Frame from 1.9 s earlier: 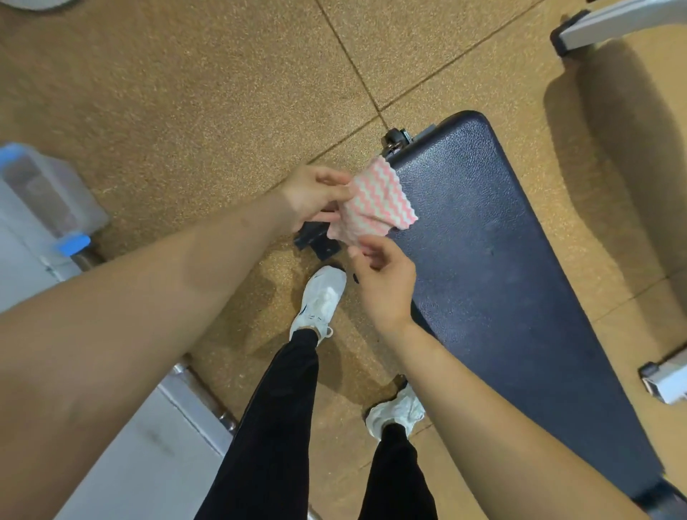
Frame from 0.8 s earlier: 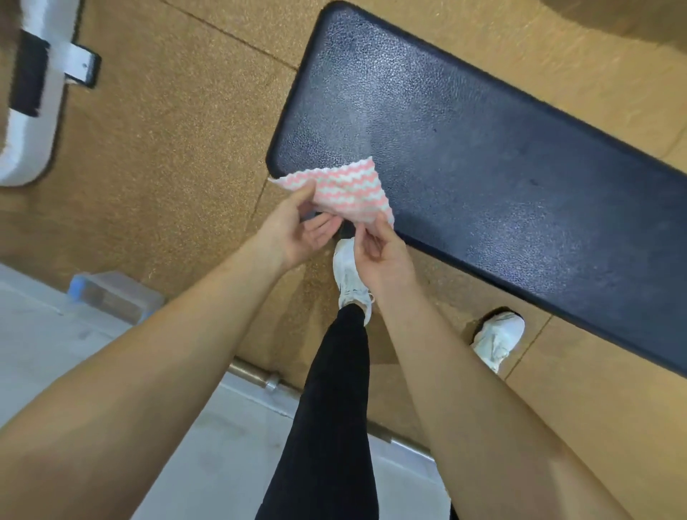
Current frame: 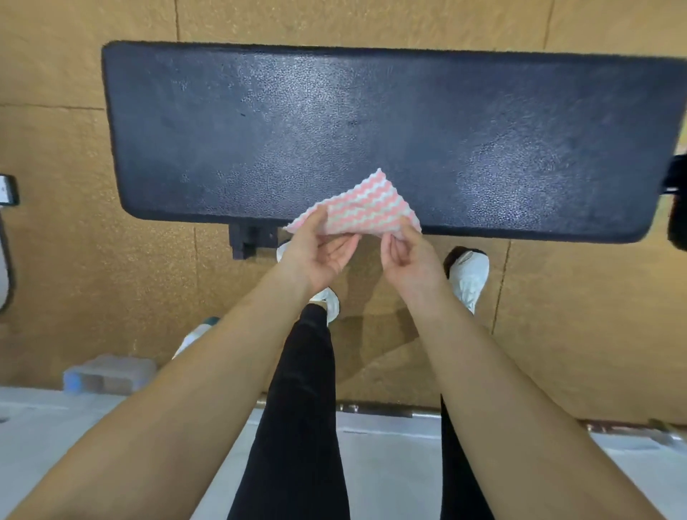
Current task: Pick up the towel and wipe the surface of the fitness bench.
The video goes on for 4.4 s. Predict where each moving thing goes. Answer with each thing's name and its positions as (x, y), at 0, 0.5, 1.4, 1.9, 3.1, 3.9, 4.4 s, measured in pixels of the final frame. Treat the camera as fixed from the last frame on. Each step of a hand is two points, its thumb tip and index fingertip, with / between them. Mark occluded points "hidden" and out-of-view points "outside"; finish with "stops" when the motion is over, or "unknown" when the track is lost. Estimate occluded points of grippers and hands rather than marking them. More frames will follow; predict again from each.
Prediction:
pink and white striped towel: (363, 208) (480, 215) (627, 211) (678, 143) hidden hidden hidden
left hand: (332, 205)/(344, 223) (450, 214)/(460, 231) (628, 234)/(609, 238) (668, 178)/(666, 185) unknown
right hand: (395, 224)/(395, 221) (512, 226)/(506, 226) (647, 203)/(651, 198) outside unknown

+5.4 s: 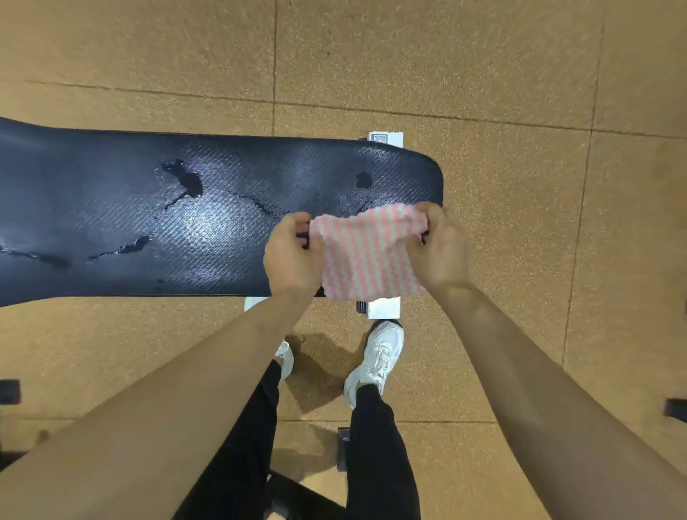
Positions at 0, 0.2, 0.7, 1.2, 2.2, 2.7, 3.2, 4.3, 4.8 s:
pink and white striped towel: (367, 253) (360, 246) (379, 261) (391, 179) (340, 225) (328, 193) (270, 259) (243, 266) (257, 168)
left hand: (316, 233)/(309, 220) (306, 275)/(288, 249) (287, 283)/(244, 250) (292, 285)/(244, 252) (250, 281)/(210, 253) (244, 284)/(213, 256) (203, 292)/(187, 268) (176, 310)/(156, 278) (168, 315)/(157, 278)
right hand: (418, 236)/(419, 210) (370, 249)/(379, 213) (348, 288)/(345, 252) (364, 165)/(371, 126) (309, 238)/(314, 195) (282, 212)/(293, 166) (244, 296)/(228, 263) (215, 306)/(200, 271) (222, 171)/(231, 135)

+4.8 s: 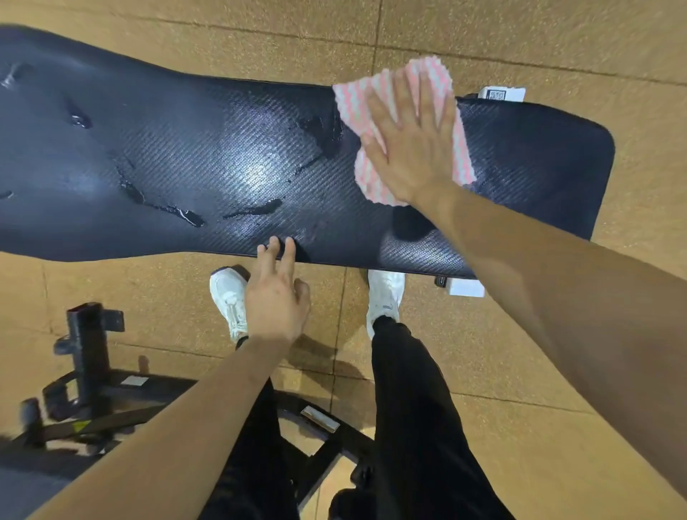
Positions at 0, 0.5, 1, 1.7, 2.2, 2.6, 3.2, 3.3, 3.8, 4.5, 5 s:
pink and white striped towel: (404, 131) (323, 233) (308, 141) (214, 229) (219, 103) (171, 178) (138, 146) (139, 110) (102, 178) (98, 95) (41, 162)
left hand: (295, 280)/(284, 241) (237, 284)/(220, 246) (182, 264)/(136, 232) (155, 266)/(134, 233) (120, 260)/(97, 226) (119, 267)/(99, 228) (61, 250)/(26, 215) (66, 256)/(31, 216) (56, 275)/(32, 224) (16, 249)/outside (3, 260)/outside
right hand: (369, 133)/(378, 91) (293, 268)/(284, 227) (272, 143)/(278, 106) (190, 264)/(172, 225) (178, 92)/(187, 54) (138, 206)/(129, 166) (104, 136)/(108, 103) (101, 108)/(105, 74) (75, 199)/(67, 160) (67, 101)/(64, 63) outside/(4, 149)

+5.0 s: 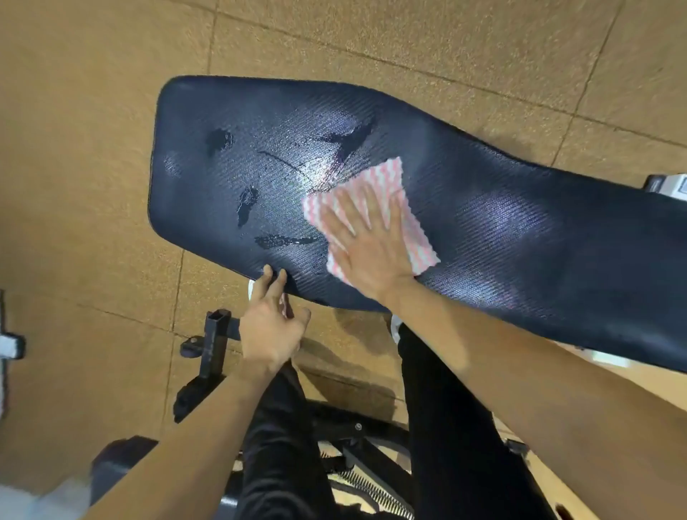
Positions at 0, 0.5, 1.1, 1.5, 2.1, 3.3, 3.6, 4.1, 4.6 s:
pink and white striped towel: (368, 222) (332, 249) (340, 158) (268, 246) (284, 119) (235, 110) (190, 145) (180, 184) (203, 116)
left hand: (307, 307)/(283, 272) (221, 258)/(188, 228) (229, 270)/(196, 223) (190, 269)/(183, 229) (181, 246)/(160, 207) (155, 233)/(151, 208) (151, 238)/(145, 213) (165, 266)/(164, 239) (141, 210)/(128, 192)
right hand: (330, 240)/(328, 202) (303, 265)/(295, 233) (296, 174)/(306, 132) (236, 280)/(224, 242) (242, 101)/(255, 64) (190, 83)/(204, 47) (149, 173)/(149, 136) (158, 217)/(139, 183) (157, 87)/(180, 62)

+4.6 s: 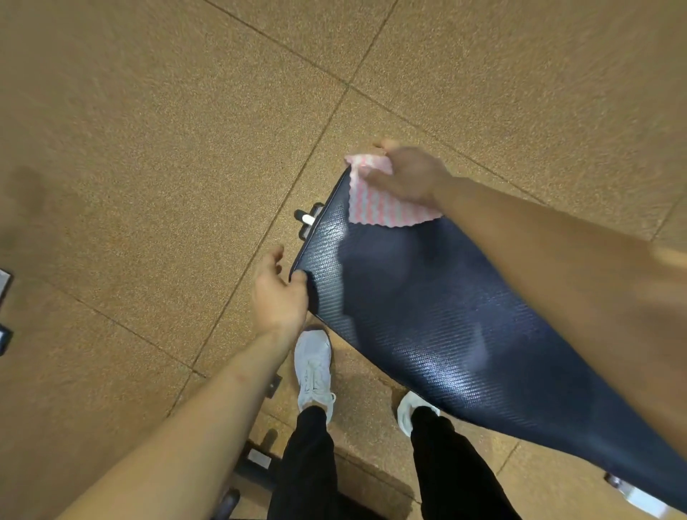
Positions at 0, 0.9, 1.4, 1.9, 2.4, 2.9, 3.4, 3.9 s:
pink and white striped towel: (382, 197) (468, 212) (542, 244) (615, 297) (632, 318) outside outside outside
left hand: (298, 272)/(283, 247) (469, 194)/(443, 191) (542, 230)/(518, 210) (619, 277)/(588, 271) (650, 300)/(624, 290) outside outside outside
right hand: (361, 166)/(374, 144) (493, 201)/(480, 204) (581, 239)/(574, 256) (653, 302)/(666, 326) (667, 318)/(644, 309) outside outside outside

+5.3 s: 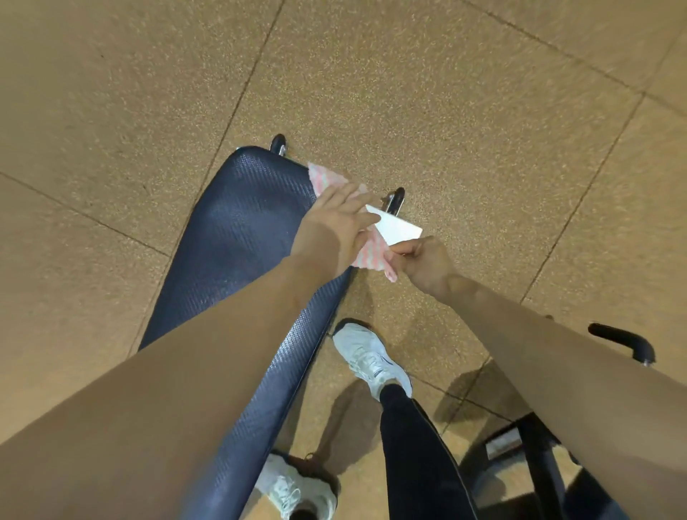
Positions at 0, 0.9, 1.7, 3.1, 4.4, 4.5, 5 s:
pink and white striped towel: (352, 222) (329, 262) (316, 308) outside outside outside outside
left hand: (362, 232)/(372, 215) (331, 317)/(330, 297) (316, 330)/(342, 330) outside outside outside outside
right hand: (388, 257)/(382, 260) (341, 279)/(347, 251) (334, 283)/(333, 282) outside/(236, 510) outside outside outside

